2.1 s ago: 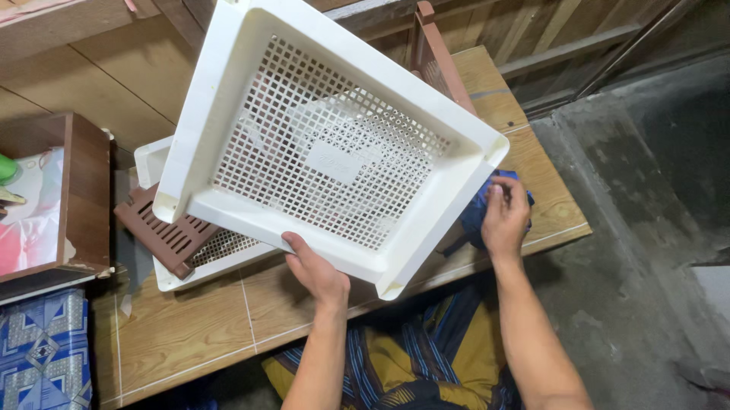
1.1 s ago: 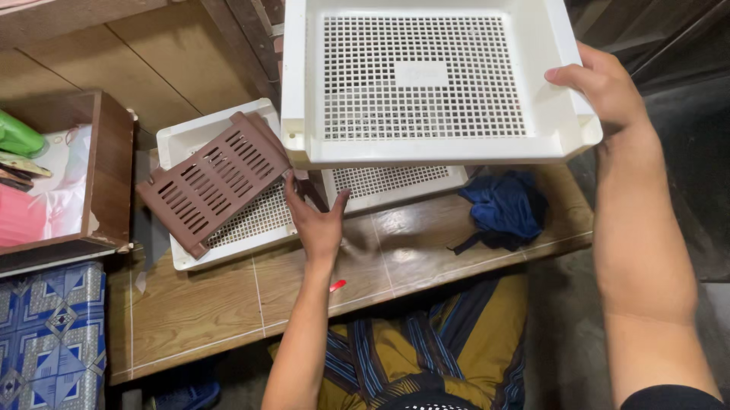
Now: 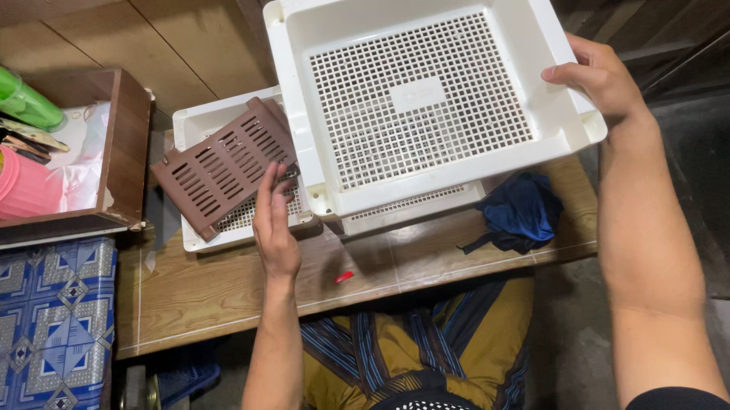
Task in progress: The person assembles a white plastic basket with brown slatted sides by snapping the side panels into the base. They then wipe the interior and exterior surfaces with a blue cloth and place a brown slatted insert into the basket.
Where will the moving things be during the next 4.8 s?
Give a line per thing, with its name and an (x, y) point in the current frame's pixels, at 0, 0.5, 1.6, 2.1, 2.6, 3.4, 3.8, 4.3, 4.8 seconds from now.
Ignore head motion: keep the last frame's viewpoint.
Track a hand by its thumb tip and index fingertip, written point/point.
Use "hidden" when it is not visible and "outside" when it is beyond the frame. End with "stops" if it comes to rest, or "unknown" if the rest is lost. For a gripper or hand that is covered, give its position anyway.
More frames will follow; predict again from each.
white perforated plastic basket: (420, 93) (427, 78) (413, 102) (414, 102) (407, 111) stops
white basket with brown slatted sides: (405, 203) (405, 203) (405, 203) (405, 203) (426, 212) (430, 211) (433, 206) (420, 210) (416, 215)
left hand: (277, 196)/(272, 166) (273, 116)/(299, 107) (307, 183)/(300, 143) (309, 179)/(298, 144) (286, 176)/(289, 145) (286, 178)/(283, 149) (282, 177)/(283, 154) (308, 233)/(284, 174) (330, 200)/(282, 177)
right hand: (552, 76)/(536, 47) (580, 9)/(558, 22) (548, 73)/(519, 59) (553, 69)/(520, 54) (548, 96)/(516, 80) (547, 98)/(521, 84) (547, 97)/(523, 87) (557, 207)/(571, 138) (492, 179)/(569, 149)

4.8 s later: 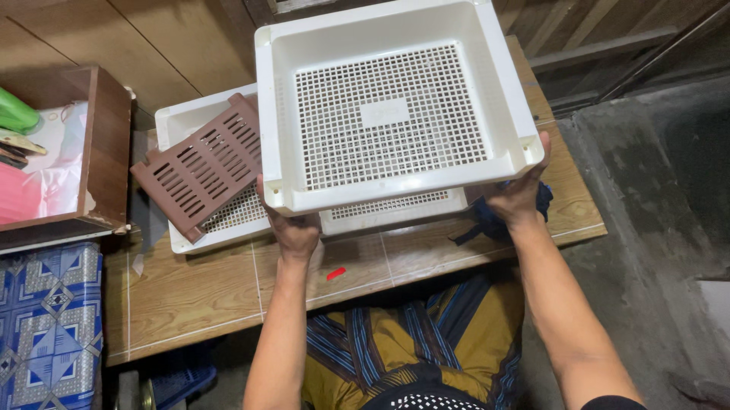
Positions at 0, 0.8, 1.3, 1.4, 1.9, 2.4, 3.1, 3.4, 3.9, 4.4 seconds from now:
white perforated plastic basket: (387, 109) (390, 84) (381, 87) stops
white basket with brown slatted sides: (391, 207) (416, 230) (411, 222) (415, 221) (411, 208) (412, 204) (415, 206) stops
left hand: (313, 199)/(262, 178) (284, 102)/(252, 56) (294, 99)/(266, 75) (295, 102)/(268, 74) (290, 95)/(272, 79) (293, 89)/(270, 60) (290, 89)/(271, 55) (284, 92)/(272, 57) (284, 88)/(268, 55) (266, 82)/(277, 56)
right hand: (472, 171)/(543, 137) (500, 69)/(516, 0) (481, 69)/(498, 17) (479, 67)/(481, 28) (504, 21)/(481, 29) (497, 35)/(477, 10) (479, 48)/(464, 16) (481, 50)/(463, 23) (482, 50)/(469, 21) (485, 51)/(475, 20)

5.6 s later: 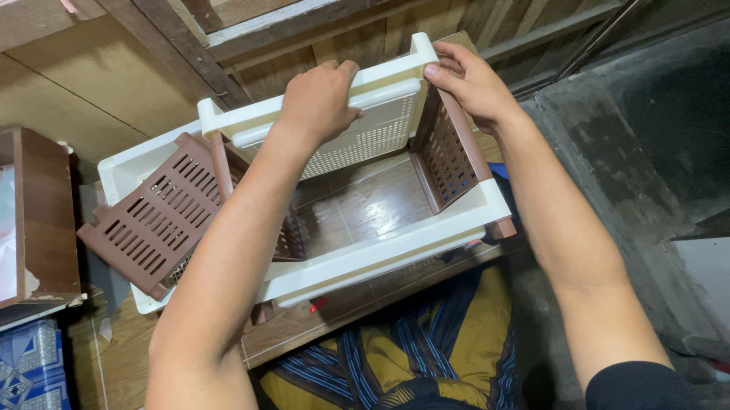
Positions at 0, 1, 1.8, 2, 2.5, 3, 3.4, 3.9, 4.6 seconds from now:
white perforated plastic basket: (348, 125) (348, 128) (348, 133) (348, 135) (343, 134) (337, 130) (334, 130) stops
white basket with brown slatted sides: (382, 251) (381, 253) (382, 251) (381, 252) (380, 251) (395, 250) (393, 247) (398, 251) (396, 253)
left hand: (363, 115)/(351, 77) (361, 117)/(354, 74) (360, 122)/(353, 80) (363, 122)/(355, 81) (362, 124)/(357, 81) (223, 106)/(183, 72) (230, 154)/(196, 107) (222, 161)/(204, 112) (206, 173)/(199, 129)
right hand: (428, 70)/(430, 44) (432, 106)/(434, 92) (430, 105)/(441, 77) (428, 96)/(441, 15) (426, 86)/(426, 43) (428, 85)/(428, 46) (429, 84)/(429, 42) (430, 86)/(421, 49) (430, 89)/(422, 54)

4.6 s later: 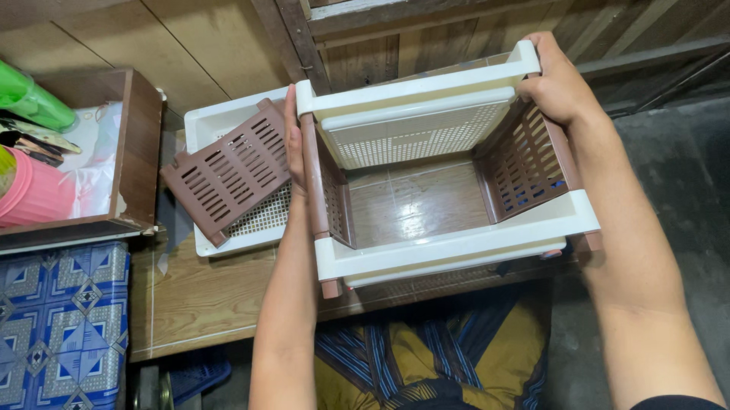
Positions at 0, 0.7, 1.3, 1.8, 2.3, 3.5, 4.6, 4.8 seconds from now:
white perforated plastic basket: (415, 117) (419, 117) (408, 120) (415, 116) (417, 119) (434, 118) (429, 121) (419, 123)
left hand: (294, 131)/(290, 90) (305, 125)/(304, 89) (307, 134)/(306, 116) (305, 134)/(309, 119) (298, 125)/(310, 111) (455, 83)/(428, 82) (445, 79)/(433, 85) (376, 53)/(377, 41)
right hand: (520, 88)/(520, 50) (525, 80)/(521, 45) (531, 100)/(504, 92) (532, 103)/(504, 95) (553, 91)/(523, 79) (534, 80)/(544, 27) (532, 107)/(548, 103) (525, 106)/(566, 94)

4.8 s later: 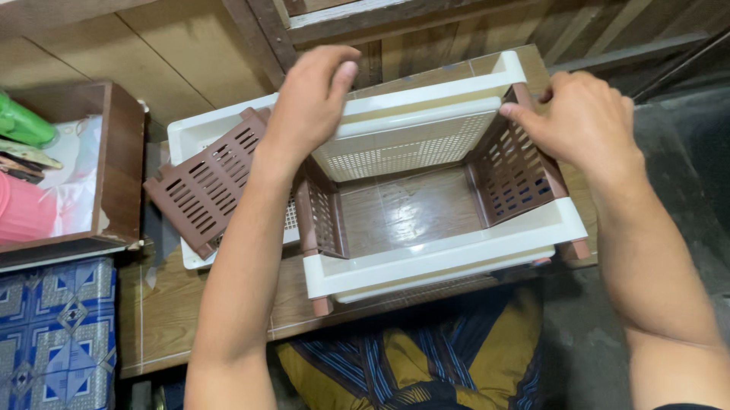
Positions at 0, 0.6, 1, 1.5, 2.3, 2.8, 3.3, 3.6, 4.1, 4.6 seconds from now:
white perforated plastic basket: (401, 130) (395, 137) (387, 141) (394, 146) (402, 141) (407, 128) (414, 124) (445, 94) (446, 99) (435, 128)
white basket with brown slatted sides: (443, 253) (433, 254) (433, 254) (435, 257) (432, 258) (440, 257) (444, 256) (441, 248) (425, 216) (394, 226)
left hand: (351, 63)/(352, 50) (317, 173)/(295, 152) (312, 179)/(298, 143) (314, 176)/(299, 142) (318, 174)/(288, 134) (311, 185)/(289, 168) (318, 193)/(303, 164) (327, 191)/(303, 145) (325, 178)/(302, 136) (321, 160)/(313, 140)
right hand: (506, 111)/(546, 97) (323, 138)/(287, 81) (333, 123)/(279, 90) (339, 129)/(286, 94) (343, 130)/(293, 89) (570, 55)/(547, 54) (522, 110)/(501, 107) (541, 92)/(518, 82) (582, 104)/(562, 69) (568, 158)/(597, 106)

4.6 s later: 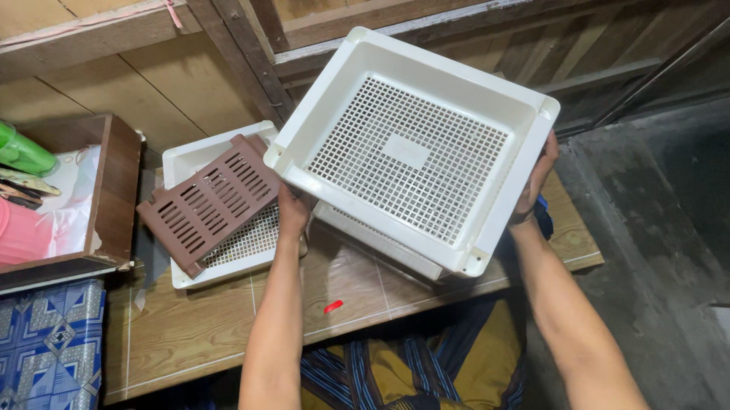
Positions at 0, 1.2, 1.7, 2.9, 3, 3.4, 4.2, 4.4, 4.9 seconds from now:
white perforated plastic basket: (408, 150) (395, 152) (393, 152) (379, 147) (377, 146) (395, 149) stops
white basket with brown slatted sides: (376, 241) (357, 240) (407, 263) (375, 255) (372, 254) (375, 253) (364, 263) stops
left hand: (308, 186)/(301, 168) (428, 295)/(433, 268) (348, 283)/(350, 258) (312, 250)/(286, 234) (315, 246)/(287, 234) (317, 241)/(293, 224) (285, 218)/(274, 203) (236, 271)/(220, 268) (222, 266)/(173, 287)
right hand: (522, 169)/(543, 125) (526, 162)/(501, 148) (501, 234)/(491, 208) (454, 121)/(473, 83) (442, 101)/(440, 85) (481, 97)/(474, 100) (502, 211)/(509, 205) (407, 327)/(405, 324) (295, 271)/(304, 240)

